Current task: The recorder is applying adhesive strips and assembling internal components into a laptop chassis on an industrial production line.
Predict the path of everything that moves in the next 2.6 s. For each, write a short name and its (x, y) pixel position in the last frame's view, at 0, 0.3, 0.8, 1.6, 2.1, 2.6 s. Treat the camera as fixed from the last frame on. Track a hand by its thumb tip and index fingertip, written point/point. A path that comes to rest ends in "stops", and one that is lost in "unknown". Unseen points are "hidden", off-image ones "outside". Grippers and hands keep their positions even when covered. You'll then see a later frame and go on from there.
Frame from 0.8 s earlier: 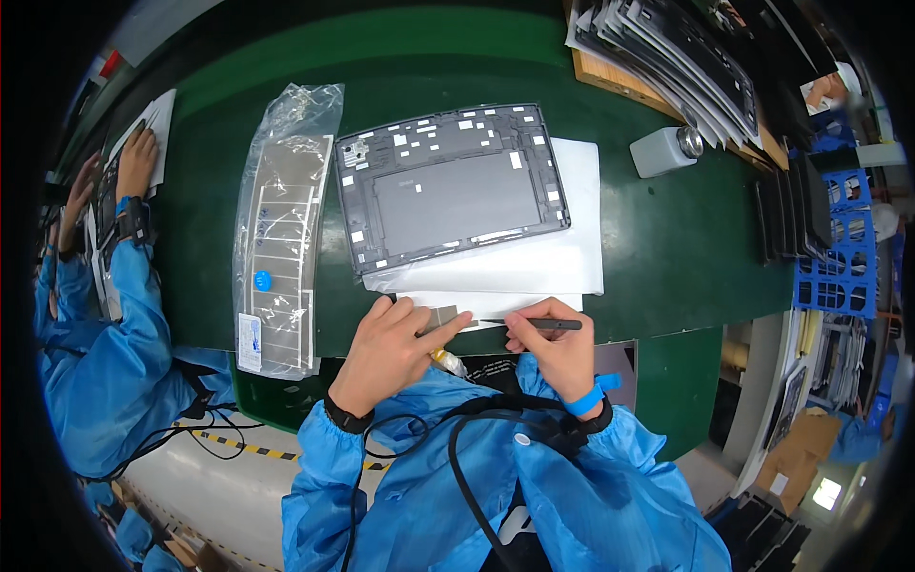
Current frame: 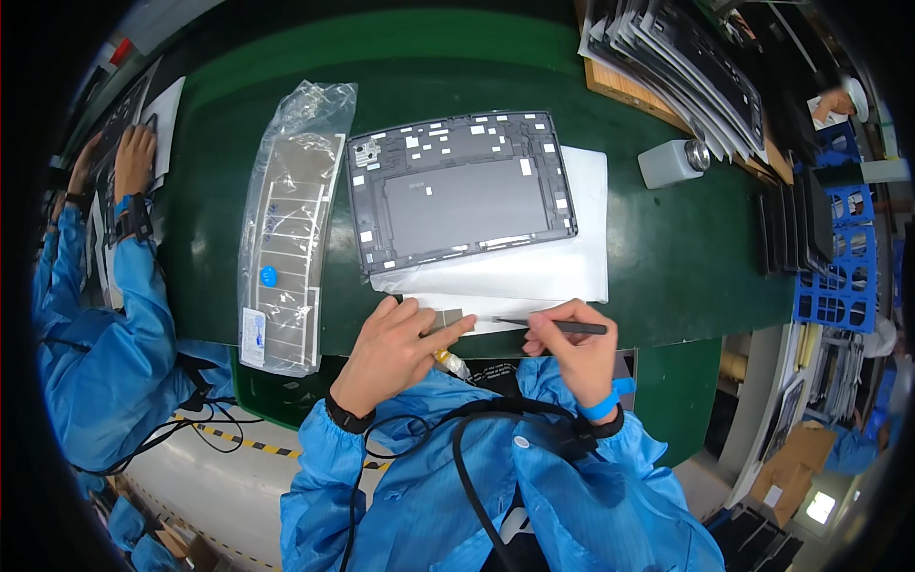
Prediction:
gray laptop chassis: (462, 193) (460, 191) (442, 218) stops
black tweezers: (553, 325) (649, 233) (593, 172) (578, 175) (578, 178) (605, 174)
small yellow tool with wrapped tip: (450, 362) (482, 289) (499, 233) (491, 219) stops
small gray adhesive strip: (495, 319) (590, 218) (542, 172) (532, 174) (532, 175) hidden
left hand: (431, 343)/(474, 320) (454, 287)/(480, 246) (488, 223)/(514, 207) (503, 207)/(515, 172) (498, 200)/(525, 168) (486, 197)/(526, 167)
right hand: (534, 320)/(536, 319) (633, 223)/(630, 228) (572, 163)/(573, 168) (557, 167)/(559, 172) (557, 169)/(559, 176) (596, 157)/(592, 179)

